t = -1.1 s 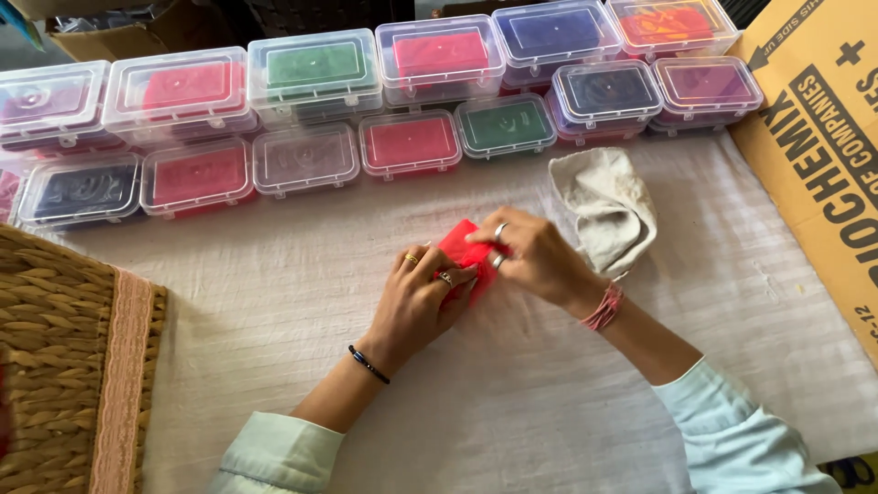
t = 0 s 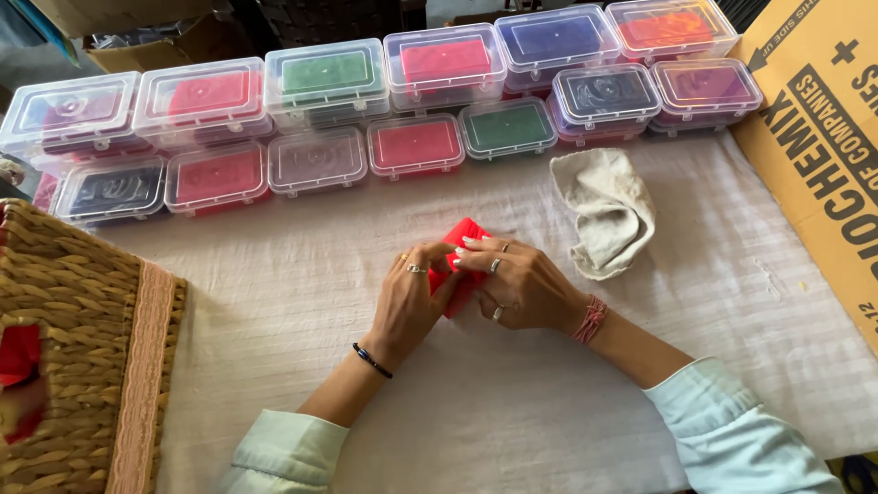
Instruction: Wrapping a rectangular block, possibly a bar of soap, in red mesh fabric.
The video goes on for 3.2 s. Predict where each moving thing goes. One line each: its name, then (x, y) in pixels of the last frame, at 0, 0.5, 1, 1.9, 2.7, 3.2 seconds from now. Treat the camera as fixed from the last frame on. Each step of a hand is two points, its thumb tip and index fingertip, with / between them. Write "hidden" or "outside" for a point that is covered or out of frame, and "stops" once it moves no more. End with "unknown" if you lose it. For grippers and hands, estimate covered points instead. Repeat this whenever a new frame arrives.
block wrapped in red mesh fabric: (458, 265) (456, 269) (464, 258) (484, 269) (484, 265) (477, 260)
left hand: (455, 274)/(447, 252) (436, 299)/(433, 245) (458, 313)/(450, 259) (446, 242)/(449, 215) (475, 300)/(460, 231) outside/(564, 417)
right hand: (484, 290)/(464, 267) (485, 294)/(466, 269) (486, 285)/(471, 256) (480, 265)/(471, 236) (499, 304)/(483, 230) (490, 294)/(482, 224)

